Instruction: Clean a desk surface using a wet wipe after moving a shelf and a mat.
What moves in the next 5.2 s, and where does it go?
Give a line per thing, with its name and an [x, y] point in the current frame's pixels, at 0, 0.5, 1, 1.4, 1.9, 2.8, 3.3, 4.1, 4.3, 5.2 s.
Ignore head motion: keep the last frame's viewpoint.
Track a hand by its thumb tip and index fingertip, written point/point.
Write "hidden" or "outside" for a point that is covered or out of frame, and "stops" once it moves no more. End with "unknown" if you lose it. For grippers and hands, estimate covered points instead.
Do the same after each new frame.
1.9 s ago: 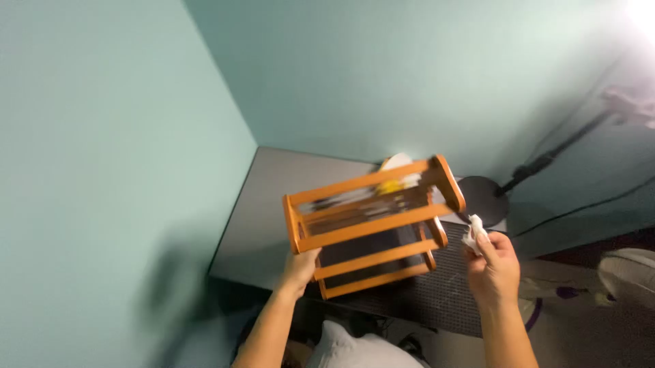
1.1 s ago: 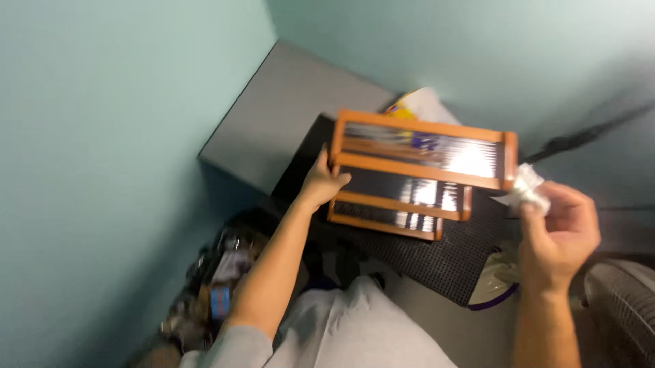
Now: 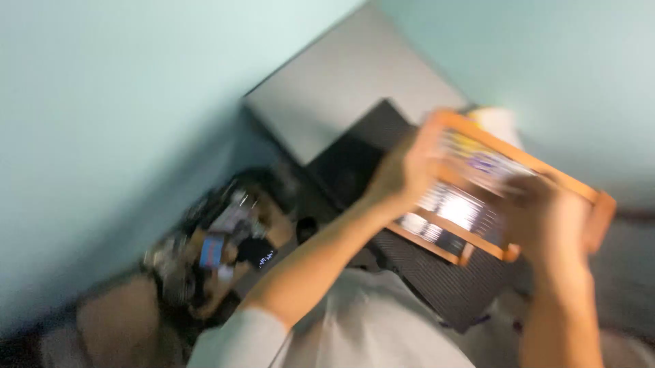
wooden three-tier shelf: [489, 189] [493, 193] [363, 220] [331, 248] [414, 222] [457, 221] [453, 219] [448, 214] [449, 219] [457, 222]
crumpled white wet wipe: hidden hidden [326, 175] [282, 220] [412, 168] [467, 124] [462, 128] [544, 256] [540, 263] [510, 241]
left hand: [435, 154]/[448, 116] [458, 166]/[453, 113] [303, 204]/[262, 155] [276, 233]/[233, 185] [358, 175]/[354, 121] [431, 114]/[459, 109] [433, 121]/[458, 112] [453, 141]/[472, 123] [456, 147]/[473, 127] [466, 153]/[477, 133]
right hand: [504, 200]/[511, 187] [481, 164]/[480, 152] [331, 188]/[327, 182] [284, 234]/[279, 218] [412, 189]/[404, 178] [457, 140]/[461, 122] [463, 133]/[474, 123] [551, 260]/[541, 252] [547, 273]/[536, 265] [517, 258]/[513, 247]

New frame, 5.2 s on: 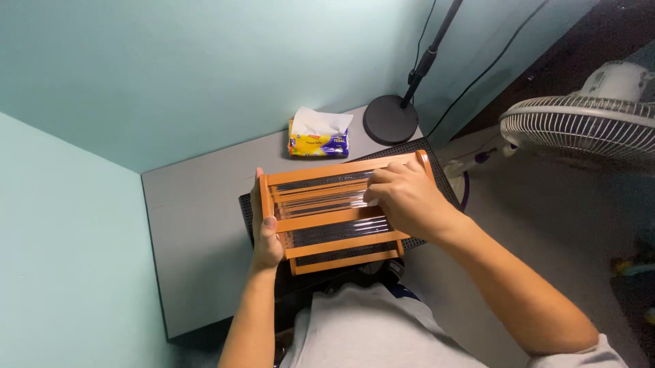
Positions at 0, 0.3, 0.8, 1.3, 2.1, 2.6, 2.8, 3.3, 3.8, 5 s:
wooden three-tier shelf: [346, 210] [345, 210] [350, 211] [350, 207] [337, 206] [336, 205] [336, 205] [363, 202] [358, 206] [368, 212]
crumpled white wet wipe: [370, 199] [386, 198] [385, 217] [384, 231] [380, 201] [384, 201] [368, 211] [328, 237] [330, 187] [289, 183]
left hand: [272, 218]/[265, 175] [268, 219]/[262, 176] [276, 218]/[268, 178] [279, 213]/[236, 171] [382, 223]/[361, 152] [382, 221]/[360, 150] [379, 220]/[359, 150] [321, 236]/[294, 156] [317, 230]/[276, 157] [316, 247]/[252, 172]
right hand: [387, 201]/[376, 200] [396, 199]/[388, 202] [408, 198]/[399, 199] [385, 242]/[381, 235] [389, 204]/[383, 192] [395, 204]/[387, 192] [357, 225]/[352, 214] [343, 244]/[329, 245] [351, 203]/[341, 192] [304, 193]/[302, 190]

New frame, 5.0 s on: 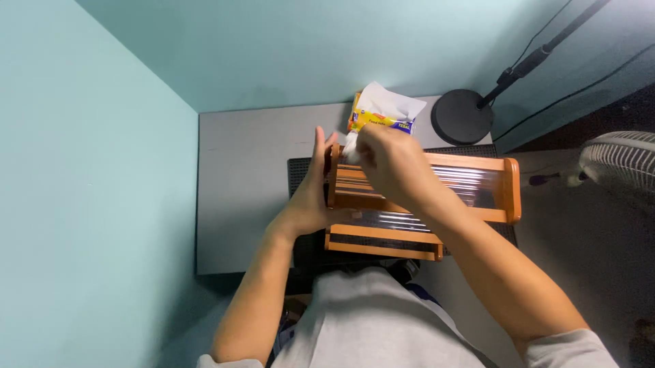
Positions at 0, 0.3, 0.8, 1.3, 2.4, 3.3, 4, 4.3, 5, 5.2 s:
wooden three-tier shelf: [414, 199] [418, 204] [399, 190] [397, 206] outside outside outside outside outside outside
crumpled white wet wipe: [351, 148] [346, 193] [472, 255] hidden outside outside outside outside [333, 352] [335, 359]
left hand: [361, 221]/[315, 129] [359, 224]/[330, 136] [358, 209]/[314, 155] [390, 277]/[306, 235] outside outside outside outside outside outside
right hand: [363, 162]/[362, 158] [358, 196]/[341, 191] [487, 266]/[473, 257] [392, 237]/[383, 236] outside outside outside outside [337, 351]/[325, 352] outside

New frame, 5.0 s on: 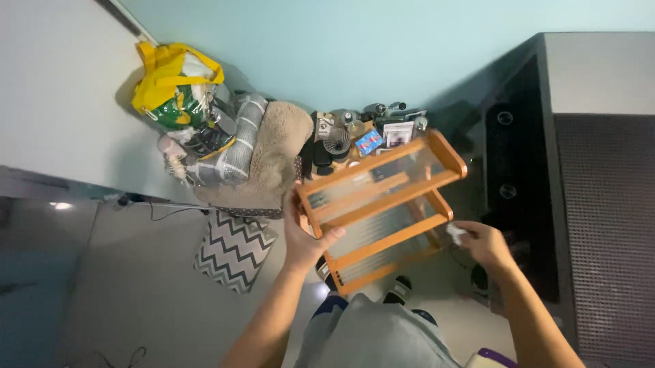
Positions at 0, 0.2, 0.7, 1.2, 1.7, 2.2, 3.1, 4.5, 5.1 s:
wooden three-tier shelf: [379, 210] [386, 252] [368, 285] [360, 242] [354, 235] [360, 256] [360, 256] [360, 256] hidden
crumpled white wet wipe: [456, 234] [464, 236] [411, 282] [390, 242] [389, 243] [409, 281] outside hidden hidden
black rubber mat: [612, 240] [612, 240] [612, 240] [612, 240] [612, 240] [612, 240] [612, 240] outside [445, 254]
left hand: [338, 229]/[295, 183] [337, 259]/[314, 204] [324, 267]/[314, 234] [326, 229]/[316, 212] [322, 226]/[305, 209] [354, 280]/[353, 255] [552, 317]/[555, 287] outside [340, 240]/[339, 232]
right hand: [460, 238]/[455, 226] [449, 248]/[447, 242] [413, 289]/[413, 282] [390, 248]/[391, 243] [388, 249]/[386, 246] [414, 289]/[409, 282] outside outside [595, 284]/[584, 280]

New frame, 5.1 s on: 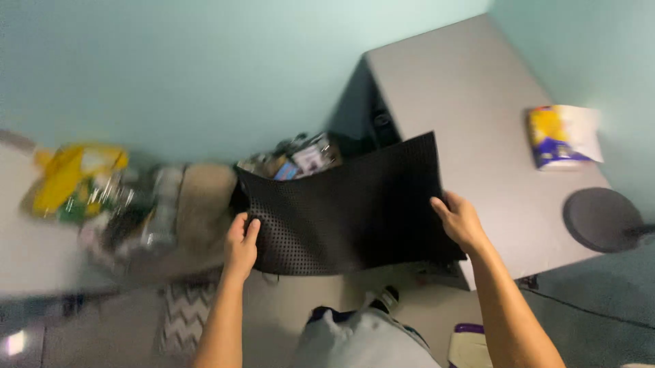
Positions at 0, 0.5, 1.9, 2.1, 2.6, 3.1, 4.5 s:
black rubber mat: [346, 217] [294, 276] [215, 281] [259, 204] [285, 213] [272, 234] [137, 247]
left hand: [256, 220]/[258, 218] [253, 313]/[253, 310] [250, 288]/[281, 281] [233, 258]/[265, 238] [204, 250]/[216, 246] [217, 259]/[219, 249] [79, 257]/[97, 248]
right hand: [436, 203]/[435, 206] [298, 228]/[300, 228] [209, 261]/[219, 264] [260, 177]/[253, 186] [359, 173]/[357, 175] [297, 212]/[298, 197] [277, 201]/[271, 190]

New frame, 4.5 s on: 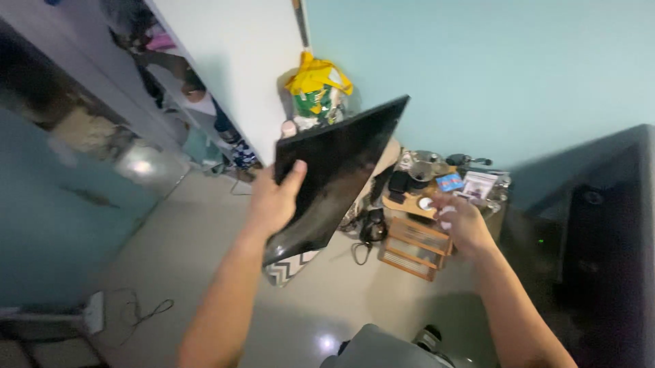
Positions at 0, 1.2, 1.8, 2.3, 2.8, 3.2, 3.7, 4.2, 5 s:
crumpled white wet wipe: [446, 217] hidden hidden hidden hidden hidden hidden hidden [380, 257]
black rubber mat: [330, 179] [337, 304] [385, 255] [363, 249] [354, 230] [352, 225] [351, 224] [353, 224] [360, 230]
left hand: [301, 162]/[301, 160] [321, 303]/[353, 296] [311, 234]/[326, 242] [343, 248]/[340, 233] [340, 234]/[332, 223] [332, 229]/[326, 216] [330, 224]/[323, 214] [331, 224]/[325, 214] [324, 237]/[315, 224]
right hand: [437, 211]/[431, 197] [360, 262]/[353, 273] [400, 279]/[395, 277] [388, 263]/[390, 272] [369, 247]/[376, 257] [375, 245]/[380, 249] [378, 245]/[387, 241] [375, 244]/[382, 245] [384, 254]/[382, 251]

